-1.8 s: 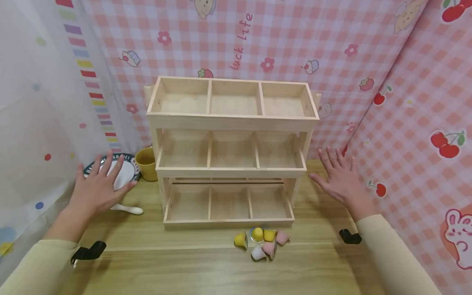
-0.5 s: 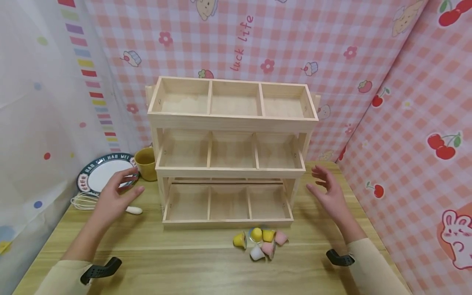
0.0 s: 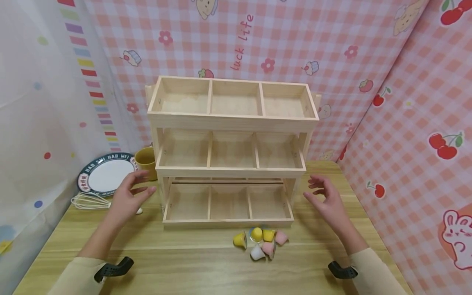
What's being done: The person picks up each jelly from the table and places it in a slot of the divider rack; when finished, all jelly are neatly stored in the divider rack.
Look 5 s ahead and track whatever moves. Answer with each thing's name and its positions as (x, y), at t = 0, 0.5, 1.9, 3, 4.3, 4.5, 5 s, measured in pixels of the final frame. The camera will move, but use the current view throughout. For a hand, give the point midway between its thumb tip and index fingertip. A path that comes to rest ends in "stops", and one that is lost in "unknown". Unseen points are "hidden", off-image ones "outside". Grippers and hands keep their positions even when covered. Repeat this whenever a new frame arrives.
pink jelly cup: (281, 238) (281, 238) (279, 240) (281, 229) (217, 211) (207, 209) (190, 209)
left hand: (155, 178) (164, 179) stops
right hand: (303, 184) (294, 209) (274, 239) (275, 228) (216, 209) (206, 207) (190, 207)

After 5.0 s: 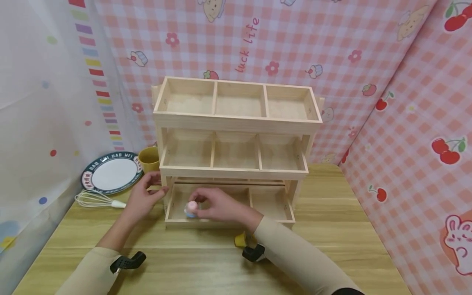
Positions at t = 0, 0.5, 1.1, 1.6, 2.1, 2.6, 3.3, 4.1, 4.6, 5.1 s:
pink jelly cup: (192, 209) (182, 211) (182, 214) stops
pink jelly cup: (269, 250) (269, 250) (269, 250) (269, 250) (269, 250) (269, 250) (269, 250) (274, 249) (269, 237) (250, 223)
right hand: (192, 207) (183, 208) (181, 207) (198, 209) (239, 221) (264, 236) (267, 249) (269, 245) (263, 233) (245, 220)

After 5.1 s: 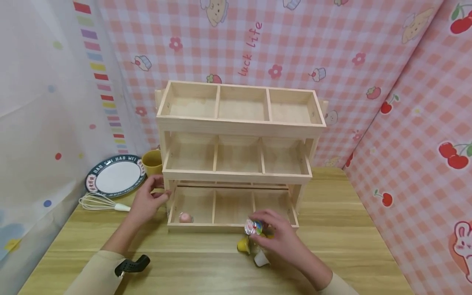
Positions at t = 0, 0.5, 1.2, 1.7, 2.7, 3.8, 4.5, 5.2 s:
pink jelly cup: (253, 227) (231, 216) (204, 207) (198, 208) (204, 208) stops
right hand: (248, 225) (226, 214) (200, 206) (195, 207) (198, 206) (248, 234) (259, 252) (256, 257)

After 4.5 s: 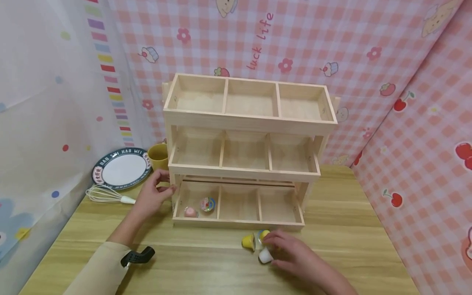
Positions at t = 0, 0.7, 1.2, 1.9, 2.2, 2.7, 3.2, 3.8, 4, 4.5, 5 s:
white jelly cup: (265, 256) (263, 259) (263, 258) (259, 237) (253, 227) (238, 211) (232, 206) stops
right hand: (264, 248) (260, 254) (260, 253) (255, 233) (248, 225) (233, 210) (227, 204) (225, 204) (226, 205) (229, 203) (238, 206)

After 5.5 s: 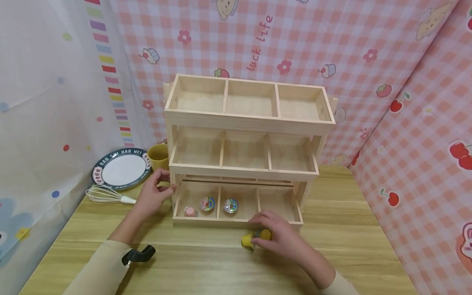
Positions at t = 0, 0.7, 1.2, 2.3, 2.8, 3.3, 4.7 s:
yellow jelly cup: (248, 241) (248, 241) (248, 241) (250, 237) (252, 226) (252, 213) (246, 207)
right hand: (248, 229) (249, 238) (249, 237) (248, 233) (249, 222) (247, 210) (243, 206)

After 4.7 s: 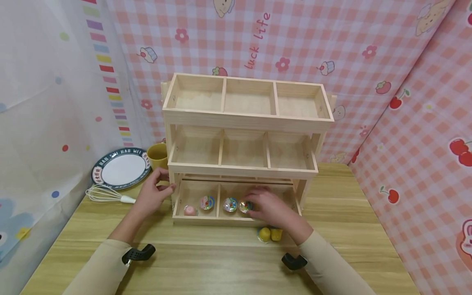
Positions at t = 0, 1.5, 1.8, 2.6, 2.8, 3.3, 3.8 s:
yellow jelly cup: (277, 234) (277, 234) (276, 235) (277, 236) (279, 230) (277, 212) (271, 206)
right hand: (243, 205) (269, 226) (272, 230) (273, 234) (276, 230) (274, 212) (269, 207)

